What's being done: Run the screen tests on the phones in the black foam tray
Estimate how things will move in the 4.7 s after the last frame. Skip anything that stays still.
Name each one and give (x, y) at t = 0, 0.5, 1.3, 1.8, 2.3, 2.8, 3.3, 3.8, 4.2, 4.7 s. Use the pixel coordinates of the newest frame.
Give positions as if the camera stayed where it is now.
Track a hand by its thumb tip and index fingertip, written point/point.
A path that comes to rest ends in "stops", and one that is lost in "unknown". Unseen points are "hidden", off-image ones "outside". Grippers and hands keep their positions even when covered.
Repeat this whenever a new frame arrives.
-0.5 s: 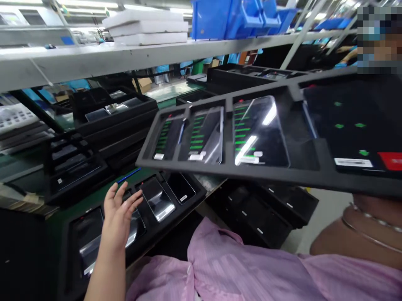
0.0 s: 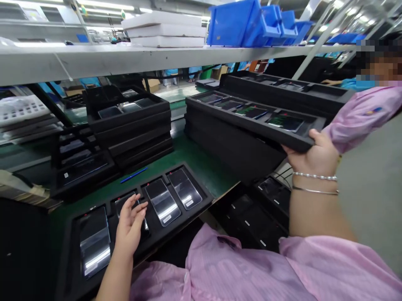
black foam tray with four phones: (248, 113) (207, 117) hidden hidden hidden hidden hidden hidden hidden hidden
left hand: (144, 209)/(135, 196) (112, 235)/(98, 219) (124, 226)/(110, 214) (147, 213)/(143, 196) (147, 212)/(139, 198) (146, 249)/(136, 231) (135, 224)/(116, 210) (143, 241)/(122, 225) (149, 263)/(137, 244) (148, 251)/(136, 233)
right hand: (307, 127)/(308, 129) (198, 197)/(201, 174) (177, 210)/(178, 189) (164, 226)/(166, 204) (166, 224)/(167, 204) (173, 223)/(171, 211) (167, 204)/(168, 186) (166, 230)/(161, 208) (177, 230)/(177, 216) (172, 229)/(170, 210)

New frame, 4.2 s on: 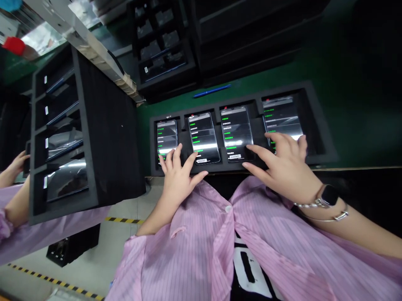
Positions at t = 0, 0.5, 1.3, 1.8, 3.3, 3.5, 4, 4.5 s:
left hand: (204, 171)/(196, 153) (205, 163)/(197, 144) (204, 158)/(198, 145) (172, 165)/(162, 153) (216, 172)/(211, 157) (216, 171)/(211, 157) (206, 155)/(196, 138) (172, 166)/(156, 149)
right hand: (246, 162)/(249, 148) (241, 159)/(244, 139) (233, 165)/(233, 147) (267, 170)/(258, 149) (231, 169)/(232, 156) (231, 169)/(232, 156) (228, 162)/(231, 140) (289, 159)/(293, 139)

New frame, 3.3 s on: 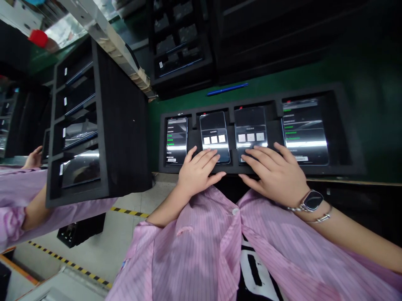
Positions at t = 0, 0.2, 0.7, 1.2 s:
left hand: (225, 173)/(221, 157) (225, 172)/(221, 156) (217, 155)/(207, 136) (181, 163)/(165, 144)
right hand: (242, 171)/(244, 158) (242, 171)/(244, 157) (239, 164)/(245, 141) (309, 166)/(315, 144)

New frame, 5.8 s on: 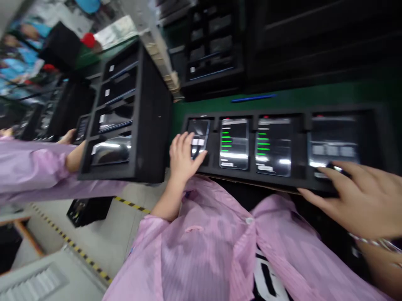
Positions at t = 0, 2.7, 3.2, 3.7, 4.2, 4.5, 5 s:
left hand: (204, 152)/(192, 135) (207, 182)/(198, 164) (206, 181)/(197, 164) (204, 173)/(195, 158) (200, 154)/(193, 139) (201, 150)/(193, 136) (212, 157)/(202, 140)

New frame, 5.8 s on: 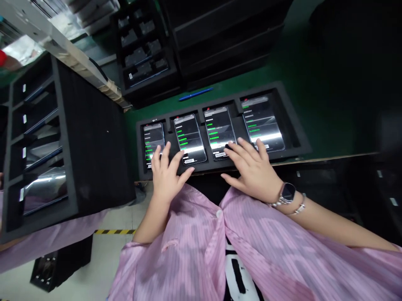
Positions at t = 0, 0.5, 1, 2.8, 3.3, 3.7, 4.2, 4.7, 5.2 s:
left hand: (188, 169)/(179, 154) (159, 174)/(145, 161) (171, 167)/(151, 147) (168, 157)/(156, 149) (162, 153)/(139, 140) (185, 170)/(176, 156) (158, 176)/(141, 162) (156, 175)/(144, 162) (192, 175)/(183, 158)
right hand: (223, 172)/(225, 151) (253, 175)/(262, 145) (239, 161)/(248, 129) unknown

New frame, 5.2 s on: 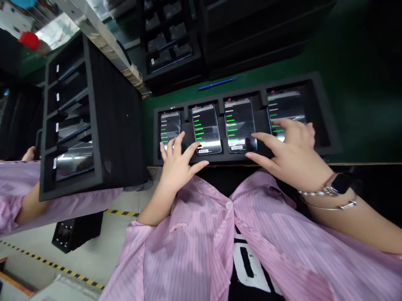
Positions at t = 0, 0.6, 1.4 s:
left hand: (205, 162)/(197, 144) (206, 143)/(198, 126) (202, 144)/(192, 127)
right hand: (249, 154)/(254, 136) (238, 140)/(246, 119) (230, 151)/(234, 130)

